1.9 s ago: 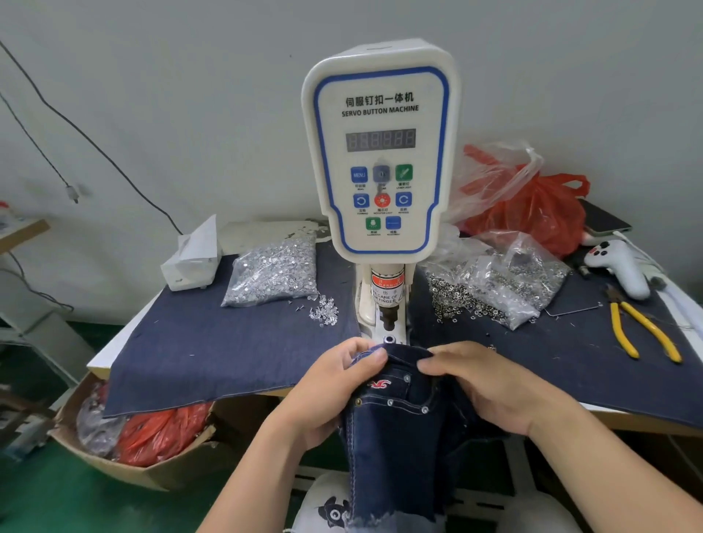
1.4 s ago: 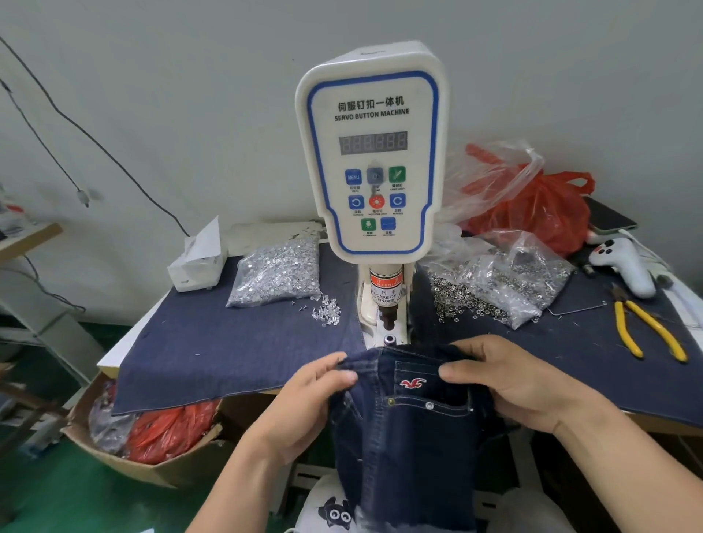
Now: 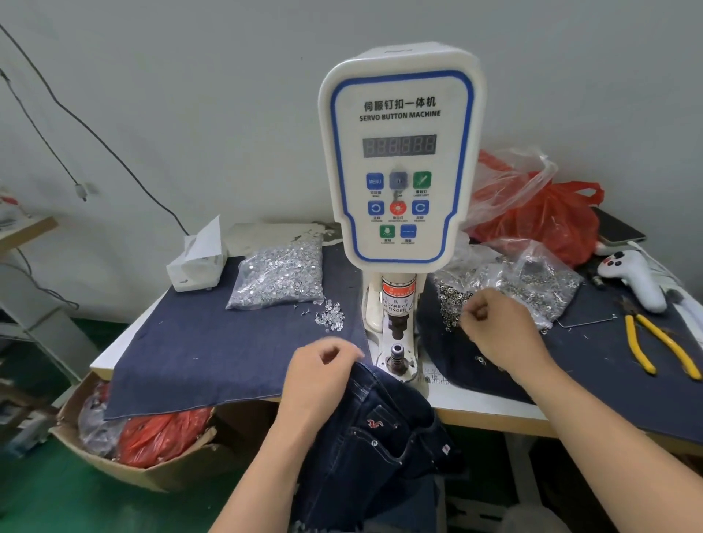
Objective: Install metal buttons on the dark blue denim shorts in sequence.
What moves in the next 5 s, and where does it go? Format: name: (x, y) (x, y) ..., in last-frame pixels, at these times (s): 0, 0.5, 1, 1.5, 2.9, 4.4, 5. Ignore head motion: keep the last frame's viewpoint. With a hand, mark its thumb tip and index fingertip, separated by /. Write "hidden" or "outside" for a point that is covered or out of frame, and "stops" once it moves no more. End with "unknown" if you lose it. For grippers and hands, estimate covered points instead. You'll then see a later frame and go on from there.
dark blue denim shorts: (368, 448) (343, 433) (341, 436) (354, 455) (375, 469) (435, 483) (424, 456)
small metal button cap: (466, 309) (424, 350) (407, 334) (402, 335) hidden hidden hidden
small silver rivet pin: hidden hidden (323, 326) (364, 345) (398, 344) hidden hidden
left hand: (350, 347)/(351, 370) (321, 331)/(324, 324) (324, 323)/(328, 328) (360, 347)/(367, 350) (368, 345)/(376, 347) (386, 339)/(391, 365) (377, 355)/(398, 367)
right hand: (470, 313)/(467, 316) (425, 343)/(422, 345) (403, 337)/(403, 347) (394, 340)/(398, 349) (400, 343)/(402, 348) (416, 417)/(402, 408) (428, 389)/(425, 403)

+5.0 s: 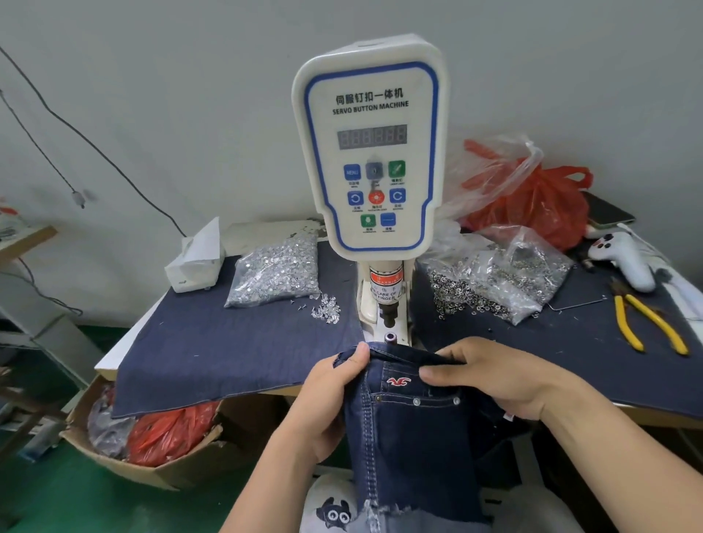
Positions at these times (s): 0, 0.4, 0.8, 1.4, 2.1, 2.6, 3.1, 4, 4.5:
dark blue denim shorts: (417, 437) (408, 403) (409, 404) (409, 407) (409, 407) (409, 407) (416, 436) (426, 457) (420, 455)
left hand: (370, 343)/(391, 355) (365, 318)/(380, 335) (366, 319)/(369, 349) (365, 321)/(370, 349) (367, 320)/(371, 348) (368, 321)/(373, 351) (375, 352)/(393, 367) (380, 342)/(398, 369) (389, 321)/(400, 340)
right hand: (420, 373)/(417, 387) (413, 325)/(411, 345) (415, 322)/(407, 345) (414, 323)/(413, 347) (416, 322)/(419, 339) (415, 325)/(409, 348) (425, 363)/(408, 375) (446, 371)/(443, 378) (420, 379)/(407, 357)

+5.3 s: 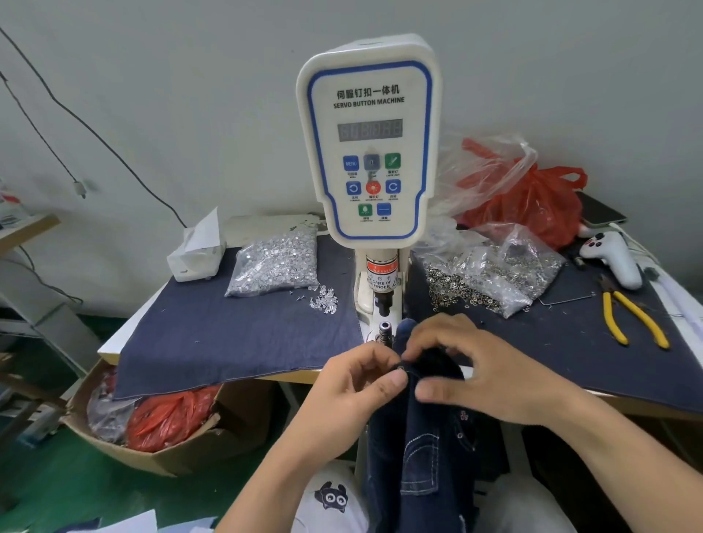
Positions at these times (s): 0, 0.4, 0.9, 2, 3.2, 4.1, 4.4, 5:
dark blue denim shorts: (421, 440) (430, 447) (414, 444) (343, 422) (356, 424) (383, 435) (379, 437) (374, 438)
small metal button cap: hidden hidden hidden (458, 302) (388, 314) hidden hidden hidden
small silver rivet pin: hidden hidden hidden hidden (351, 321) (381, 333) (387, 318) (384, 322)
left hand: (403, 373)/(400, 375) (402, 385)/(396, 387) (407, 382)/(399, 393) (309, 315)/(314, 324) (347, 319)/(351, 328) (382, 329)/(380, 349) (360, 327)/(381, 343) (349, 328)/(368, 341)
right hand: (410, 386)/(404, 359) (414, 392)/(416, 369) (409, 398)/(435, 406) (467, 300)/(470, 306) (383, 317)/(393, 321) (386, 341)/(385, 334) (393, 318)/(392, 319) (385, 319)/(392, 318)

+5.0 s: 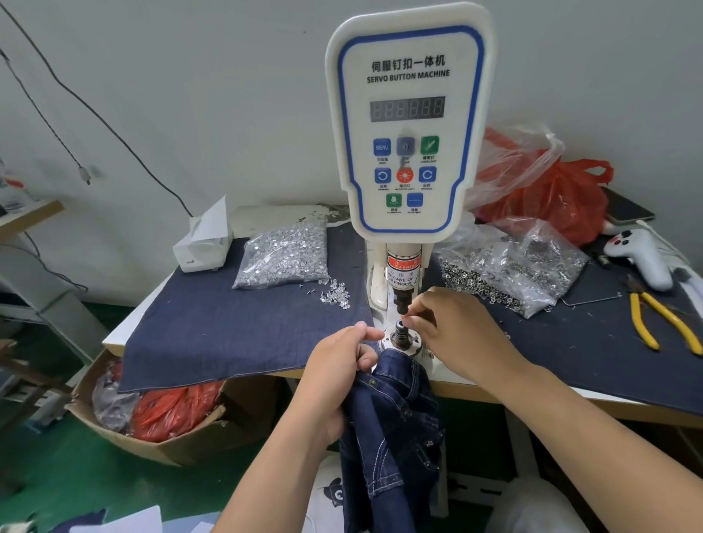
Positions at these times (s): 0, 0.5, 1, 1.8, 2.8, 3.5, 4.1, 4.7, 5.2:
dark blue denim shorts: (390, 442) (397, 444) (409, 448) (408, 407) (411, 407) (411, 409) (414, 414) (440, 438) (412, 433)
left hand: (364, 325)/(384, 340) (377, 319)/(373, 338) (402, 376)/(393, 385) (372, 314)/(367, 341) (366, 319)/(368, 343) (366, 319)/(370, 343) (373, 325)/(374, 352) (413, 376)/(421, 381) (403, 351)/(400, 372)
right hand: (402, 317)/(409, 315) (401, 402)/(409, 384) (418, 384)/(421, 389) (419, 319)/(430, 347) (423, 317)/(422, 340) (424, 317)/(427, 343) (423, 325)/(423, 344) (446, 350)/(453, 362) (446, 342)/(445, 356)

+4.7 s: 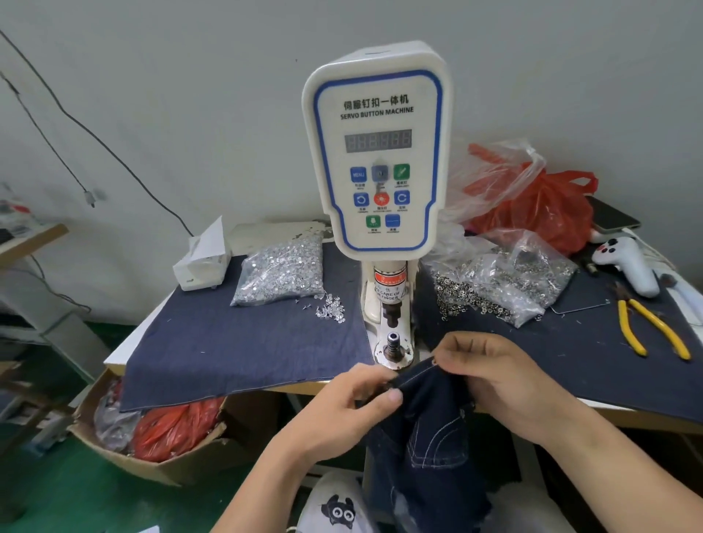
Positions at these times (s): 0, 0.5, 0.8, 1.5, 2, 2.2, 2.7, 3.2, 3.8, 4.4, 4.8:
dark blue denim shorts: (428, 448) (404, 444) (383, 437) (375, 435) (375, 437) stops
small metal button cap: hidden hidden hidden hidden hidden (452, 301) (450, 306) (449, 319) (413, 320) (395, 327) (393, 326)
left hand: (402, 388)/(411, 393) (393, 363)/(391, 384) (367, 360)/(366, 381) (357, 356)/(344, 370) stops
right hand: (431, 362)/(439, 373) (436, 353)/(435, 367) (460, 306)/(454, 304) (450, 305)/(450, 307) (458, 300)/(458, 311) (456, 303)/(449, 306) (453, 307)/(452, 307) (452, 323)/(449, 317) (412, 321)/(418, 328) (392, 330)/(393, 336) (401, 331)/(391, 332)

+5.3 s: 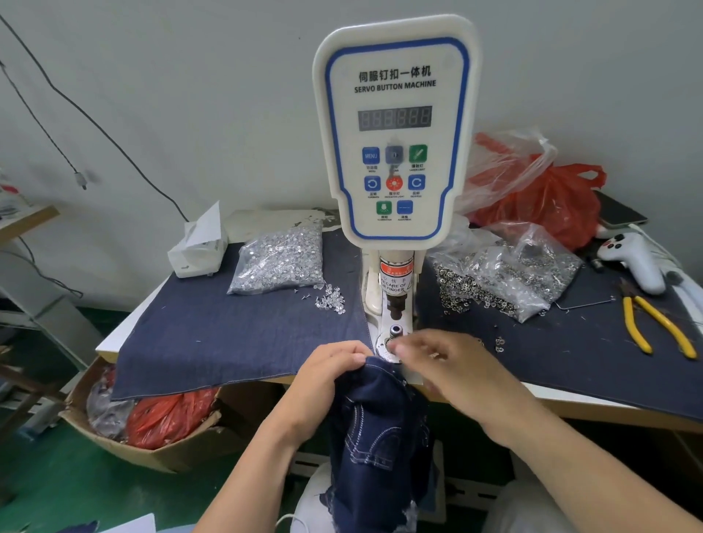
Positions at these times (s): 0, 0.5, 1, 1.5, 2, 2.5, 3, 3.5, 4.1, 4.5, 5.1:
dark blue denim shorts: (379, 442) (412, 441) (420, 431) (420, 432) (420, 437) (420, 439) (422, 439) (422, 442) (429, 449) (431, 453) (409, 414)
small silver rivet pin: hidden hidden hidden hidden (335, 299) (389, 315) (393, 320) (395, 322) (396, 329) (396, 329) hidden
left hand: (366, 360)/(367, 379) (371, 354)/(386, 380) (317, 305)/(314, 300) (313, 304)/(313, 300) (328, 303)/(337, 295) (387, 322)/(385, 315) (391, 322)/(394, 322) (388, 323)/(392, 327) (399, 377)/(405, 362) (386, 358)/(386, 373) (375, 316)/(367, 342)
right hand: (394, 348)/(388, 351) (420, 346)/(439, 371) (418, 344)/(423, 366) (416, 343)/(423, 366) (415, 343)/(422, 365) (415, 342)/(418, 364) (415, 343)/(421, 364) (415, 343)/(420, 365) (415, 356)/(416, 377) (415, 354)/(458, 373) (425, 320)/(439, 338)

